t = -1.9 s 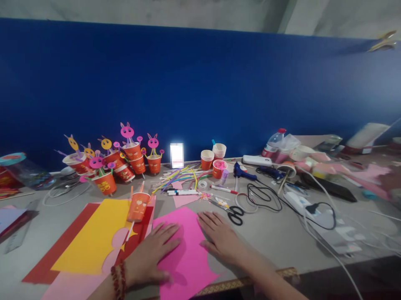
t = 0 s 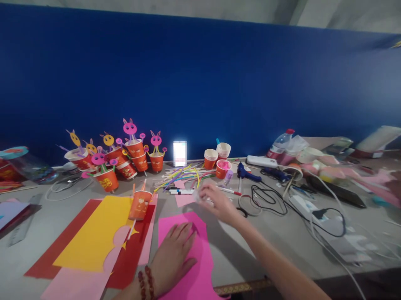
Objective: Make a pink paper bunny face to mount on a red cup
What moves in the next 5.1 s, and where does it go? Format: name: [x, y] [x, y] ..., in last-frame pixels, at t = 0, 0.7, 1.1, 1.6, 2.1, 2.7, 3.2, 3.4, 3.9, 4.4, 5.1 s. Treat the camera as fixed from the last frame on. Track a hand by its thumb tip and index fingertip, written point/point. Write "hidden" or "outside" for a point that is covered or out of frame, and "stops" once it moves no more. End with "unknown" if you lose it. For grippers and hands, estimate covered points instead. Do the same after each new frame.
bright pink paper sheet: [195, 260] [183, 266] stops
small clear tape roll: [198, 195] [196, 229] [196, 226] [194, 222] [194, 221] [193, 222] stops
left hand: [192, 257]/[198, 232] [198, 237]/[195, 219] [195, 233]/[195, 218] [191, 229]/[190, 216] [192, 229]/[190, 215] [192, 230]/[191, 215] [193, 230]/[190, 215] [194, 229]/[190, 215] [193, 231]/[192, 216] stops
right hand: [202, 200]/[200, 199] [199, 239]/[195, 211] [200, 243]/[197, 212] [199, 239]/[198, 210] [199, 236]/[198, 208] [198, 236]/[196, 210] [198, 234]/[196, 212] [198, 233]/[196, 211] [199, 233]/[196, 212] [218, 207]/[213, 205] [177, 187]/[177, 182]

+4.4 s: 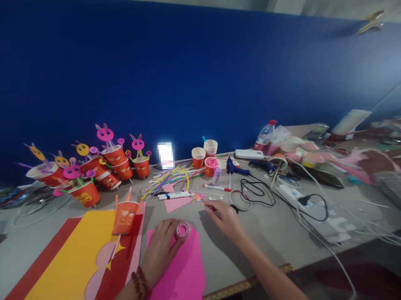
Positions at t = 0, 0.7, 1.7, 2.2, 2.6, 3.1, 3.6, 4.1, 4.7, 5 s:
thin black and white pen: hidden [159, 194] [204, 227] [217, 248] [206, 250] [195, 258] [199, 257] [207, 231] [206, 217] [201, 214]
left hand: [182, 236]/[183, 223] [182, 237]/[183, 223] [178, 242]/[173, 251] [173, 243]/[185, 240] [169, 242]/[182, 238] stops
right hand: [207, 209]/[203, 207] [166, 192]/[166, 186] [198, 210]/[203, 222] [196, 246]/[197, 244] [191, 248]/[188, 252] [186, 252]/[180, 256] [189, 251]/[184, 255] [196, 232]/[198, 238] [193, 220]/[196, 224] [190, 216]/[194, 220]

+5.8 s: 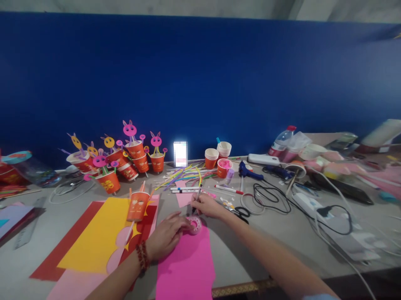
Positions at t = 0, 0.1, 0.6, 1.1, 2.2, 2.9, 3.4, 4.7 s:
thin black and white pen: [197, 200] [194, 200] [185, 199] [192, 199] [195, 253] [211, 240] [212, 231] [177, 212]
left hand: [180, 232]/[192, 230] [180, 232]/[193, 230] [181, 231]/[192, 229] [180, 231]/[190, 229] [180, 230]/[189, 228] [183, 234]/[192, 231] [188, 254]/[196, 238] [188, 254]/[193, 241]
right hand: [192, 204]/[194, 209] [190, 205]/[192, 209] [183, 208]/[187, 212] [188, 201]/[189, 207] [190, 239]/[190, 248] [203, 228]/[192, 221] [200, 221]/[192, 215] [180, 221]/[183, 225]

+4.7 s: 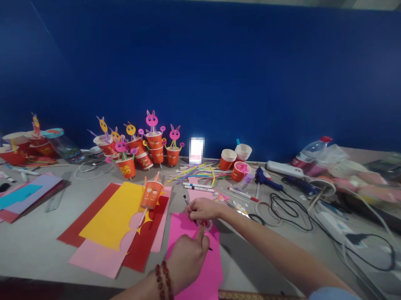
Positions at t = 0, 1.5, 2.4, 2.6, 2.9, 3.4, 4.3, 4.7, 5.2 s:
bright pink paper sheet: [207, 267] [207, 267] [207, 267] [207, 267] [207, 267] [207, 267] [207, 267] [212, 274] [230, 215]
small clear tape roll: [204, 223] [206, 223] [209, 224] [209, 224] [209, 224] [209, 224] [223, 216] stops
thin black and white pen: [189, 208] [235, 218] [232, 239] [228, 233] [228, 232] [234, 238] [180, 191] [180, 191] hidden
black pen cap: [210, 249] [206, 244] [200, 243] [201, 244] [204, 244] [190, 222] [173, 195] [173, 195] hidden
left hand: [196, 250]/[202, 239] [191, 244]/[202, 229] [203, 246]/[207, 243] [202, 246]/[207, 234] [206, 245]/[208, 235] [213, 245]/[216, 236] [200, 231]/[193, 215] [200, 225]/[194, 214] unknown
right hand: [192, 217]/[194, 221] [223, 212]/[216, 208] [213, 238]/[211, 243] [214, 234]/[212, 241] [213, 234]/[211, 242] [217, 238]/[212, 245] [225, 223]/[221, 203] [222, 229]/[213, 214] [235, 222]/[235, 219]

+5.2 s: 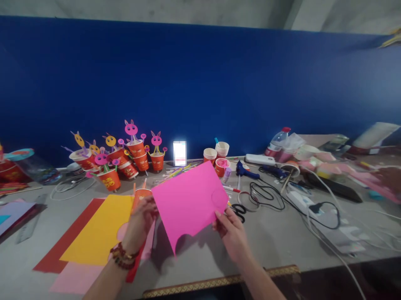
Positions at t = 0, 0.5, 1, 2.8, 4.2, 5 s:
bright pink paper sheet: [190, 202] [163, 206] [156, 206] [145, 232] hidden [145, 230]
black-handled scissors: [236, 211] [236, 211] [235, 217] [197, 239] stops
right hand: [216, 213]/[216, 211] [221, 222]/[219, 218] [247, 223]/[244, 221] [195, 246]/[199, 254] [197, 246]/[200, 255] [198, 247]/[199, 257]

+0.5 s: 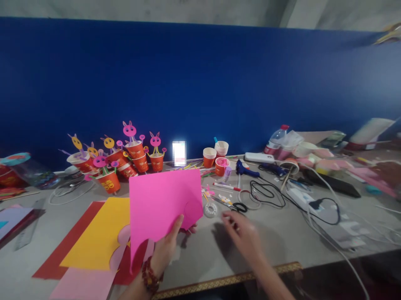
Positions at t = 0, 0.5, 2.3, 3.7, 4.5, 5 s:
bright pink paper sheet: [165, 207] [159, 208] [146, 234] hidden [147, 232] [145, 230]
black-handled scissors: [234, 206] [236, 216] [199, 239] [199, 239] [201, 240] [201, 242]
left hand: [182, 222]/[190, 225] [183, 219]/[191, 237] [183, 234]/[176, 226] unknown
right hand: [222, 221]/[220, 216] [248, 221]/[244, 218] [197, 245]/[201, 253] [199, 246]/[202, 254] stops

